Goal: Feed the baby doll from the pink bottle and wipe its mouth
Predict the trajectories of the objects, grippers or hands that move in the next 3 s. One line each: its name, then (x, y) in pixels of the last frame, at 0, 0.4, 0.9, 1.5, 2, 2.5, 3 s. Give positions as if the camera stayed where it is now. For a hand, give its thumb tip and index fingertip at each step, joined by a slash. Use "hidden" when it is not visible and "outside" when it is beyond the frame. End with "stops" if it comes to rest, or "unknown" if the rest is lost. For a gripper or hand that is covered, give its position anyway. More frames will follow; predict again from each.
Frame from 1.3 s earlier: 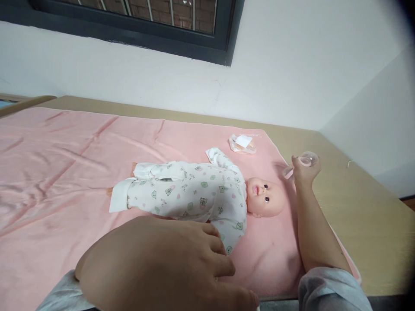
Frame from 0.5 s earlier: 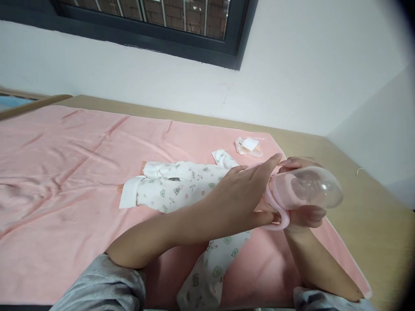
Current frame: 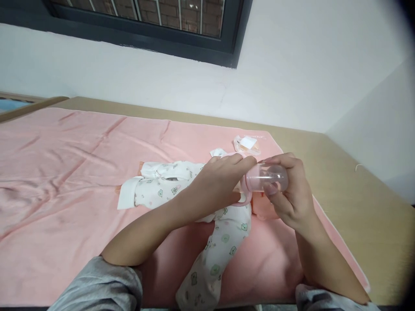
pink baby bottle: (245, 181) (244, 183) (244, 183) (209, 145) (180, 131) (176, 146) (173, 146)
clear bottle cap: (273, 179) (270, 179) (273, 181) (308, 143) (279, 168) stops
left hand: (232, 188)/(254, 174) (233, 190)/(251, 177) (230, 193)/(251, 179) (209, 158)/(213, 139) (187, 139)/(180, 124) (178, 153)/(173, 139) (172, 152)/(158, 127)
right hand: (262, 185)/(267, 162) (263, 185)/(264, 164) (263, 185)/(264, 165) (299, 149)/(314, 133) (276, 167)/(282, 160) (278, 165)/(282, 160) (281, 164)/(283, 158)

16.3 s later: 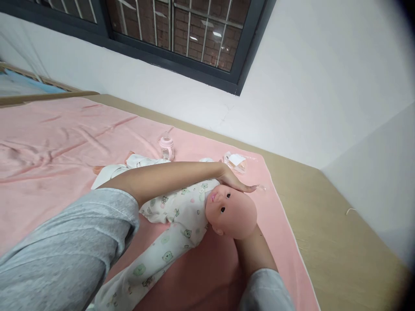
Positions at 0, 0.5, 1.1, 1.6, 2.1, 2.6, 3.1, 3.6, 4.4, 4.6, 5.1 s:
white wipe: (236, 159) (236, 159) (236, 159) (236, 159) (239, 171) (238, 163) (213, 185) (208, 186) (213, 198) (214, 200) (216, 202)
right hand: (235, 217)/(218, 236) (246, 168)/(239, 170) (250, 169)/(243, 167) (243, 169)/(239, 165) (244, 164)/(245, 166) (245, 162)/(248, 159) (235, 182)/(229, 179) (242, 170)/(239, 162) (236, 175)/(235, 176) stops

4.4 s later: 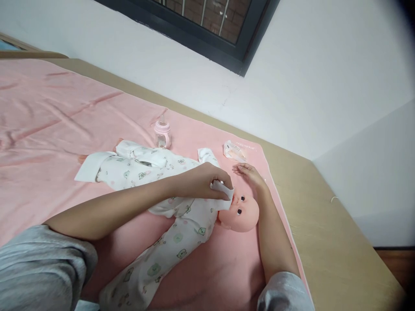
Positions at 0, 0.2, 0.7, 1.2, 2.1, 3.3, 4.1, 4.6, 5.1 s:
left hand: (227, 198)/(229, 195) (227, 198)/(229, 199) (227, 199)/(227, 203) (226, 194)/(226, 201) (222, 187)/(228, 197) (211, 183)/(233, 197) (219, 187)/(236, 199) (212, 183)/(233, 196) (212, 189)/(226, 205)

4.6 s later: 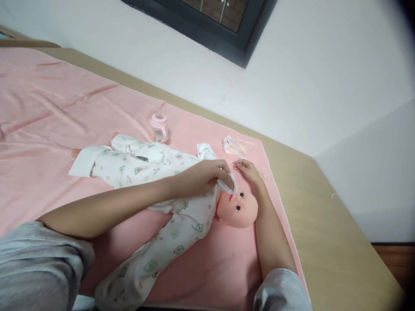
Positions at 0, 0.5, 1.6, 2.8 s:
left hand: (210, 179)/(231, 192) (210, 185)/(224, 201) (210, 181)/(225, 196) (210, 179)/(229, 191)

